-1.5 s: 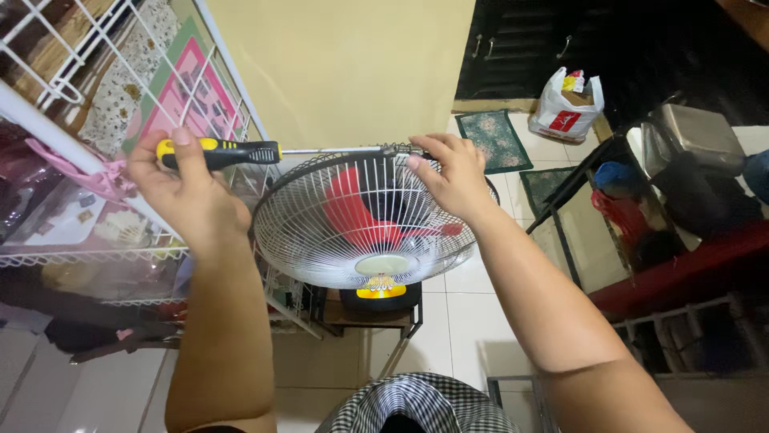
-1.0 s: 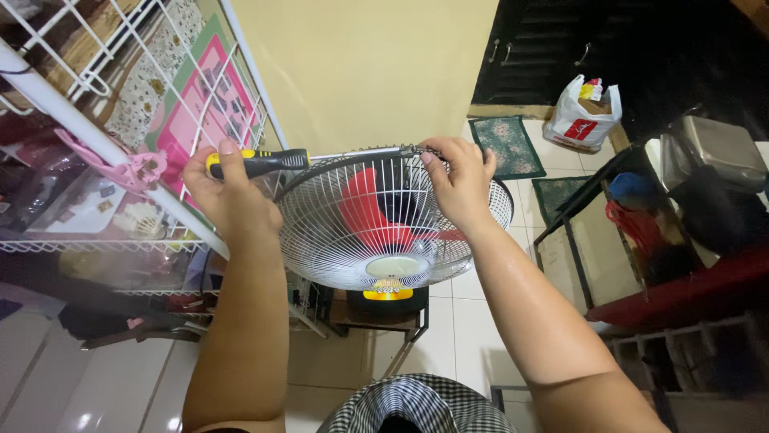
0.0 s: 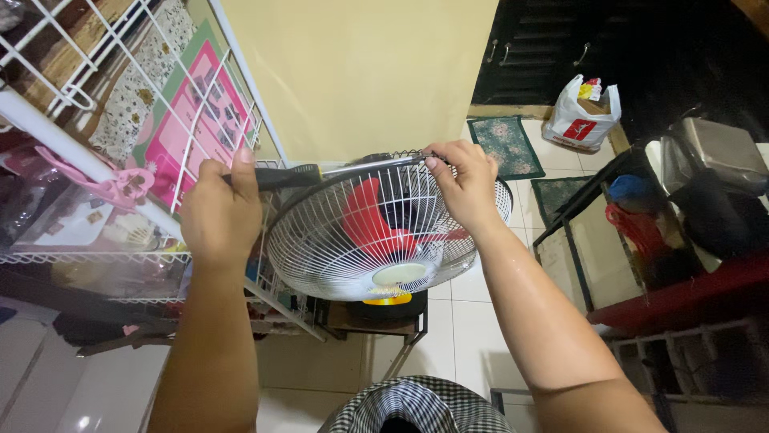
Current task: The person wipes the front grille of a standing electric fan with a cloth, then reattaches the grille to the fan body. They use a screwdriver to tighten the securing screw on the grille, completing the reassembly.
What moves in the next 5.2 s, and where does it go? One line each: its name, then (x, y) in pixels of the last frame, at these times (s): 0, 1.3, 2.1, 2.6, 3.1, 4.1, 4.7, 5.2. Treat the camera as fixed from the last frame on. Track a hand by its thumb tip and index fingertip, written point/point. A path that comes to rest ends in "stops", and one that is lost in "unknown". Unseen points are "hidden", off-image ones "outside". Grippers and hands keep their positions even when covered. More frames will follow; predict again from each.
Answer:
yellow and black screwdriver: (315, 174) (305, 180) (307, 178) (313, 183) (309, 169) (306, 171) (282, 173) (323, 248)
left hand: (244, 154)/(228, 178) (216, 169)/(229, 186) (228, 162)/(239, 180) (243, 164)/(246, 200) (253, 170)/(236, 163) (256, 175)/(244, 149) (219, 166)/(207, 157) (243, 222)/(246, 230)
right hand: (429, 161)/(427, 154) (421, 161)/(422, 155) (424, 162)/(422, 155) (425, 164)/(422, 156) (425, 164)/(423, 158) (426, 168)/(424, 161) (420, 173)/(425, 155) (402, 210)/(434, 140)

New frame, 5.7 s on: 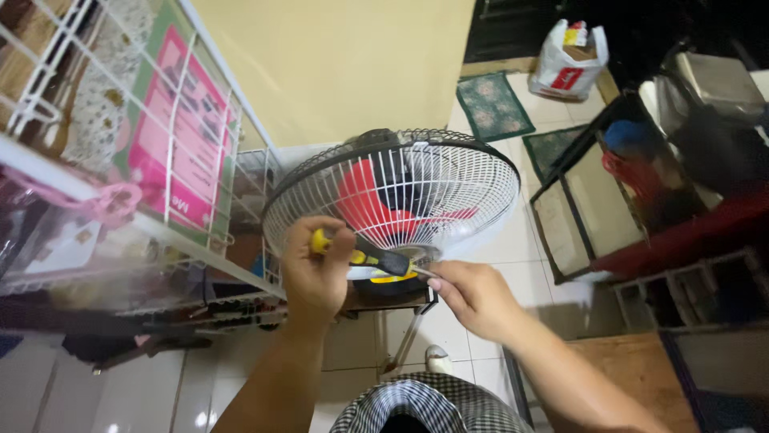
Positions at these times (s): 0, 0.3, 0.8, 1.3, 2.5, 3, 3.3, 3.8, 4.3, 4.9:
yellow and black screwdriver: (394, 262) (488, 236) outside outside hidden hidden hidden hidden hidden hidden
electric fan with white grille and red blades: (392, 204) (399, 208) (394, 210) (390, 213) (406, 217) (401, 226) (393, 224) (389, 209) stops
left hand: (343, 238)/(337, 228) (400, 224)/(368, 176) (390, 218)/(356, 165) (358, 218)/(320, 185) (391, 228)/(351, 178) (345, 244)/(296, 178) (304, 280)/(268, 228) (283, 216)/(278, 198) (262, 239)/(257, 220) (257, 251)/(276, 234)
right hand: (434, 283)/(430, 274) (506, 287)/(495, 280) outside outside outside (433, 242)/(477, 150) (487, 232)/(512, 160) (481, 234)/(511, 187) (478, 235)/(506, 185) (490, 232)/(517, 201)

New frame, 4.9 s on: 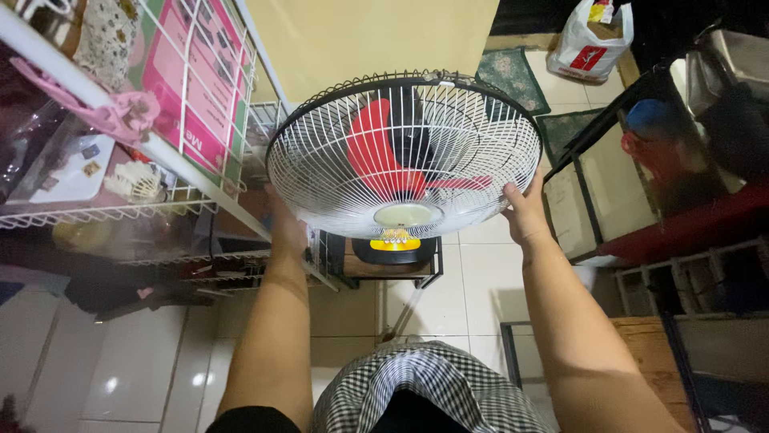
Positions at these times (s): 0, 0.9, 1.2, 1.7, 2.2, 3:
left hand: (268, 187)/(286, 175) (340, 136)/(307, 102) (411, 136)/(408, 100) (419, 179)/(400, 128) (440, 228)/(400, 149) (430, 195)/(388, 123)
right hand: (504, 187)/(533, 160) (480, 161)/(515, 110) (452, 138)/(459, 99) (420, 184)/(433, 114) (420, 223)/(442, 153) (419, 175)/(449, 108)

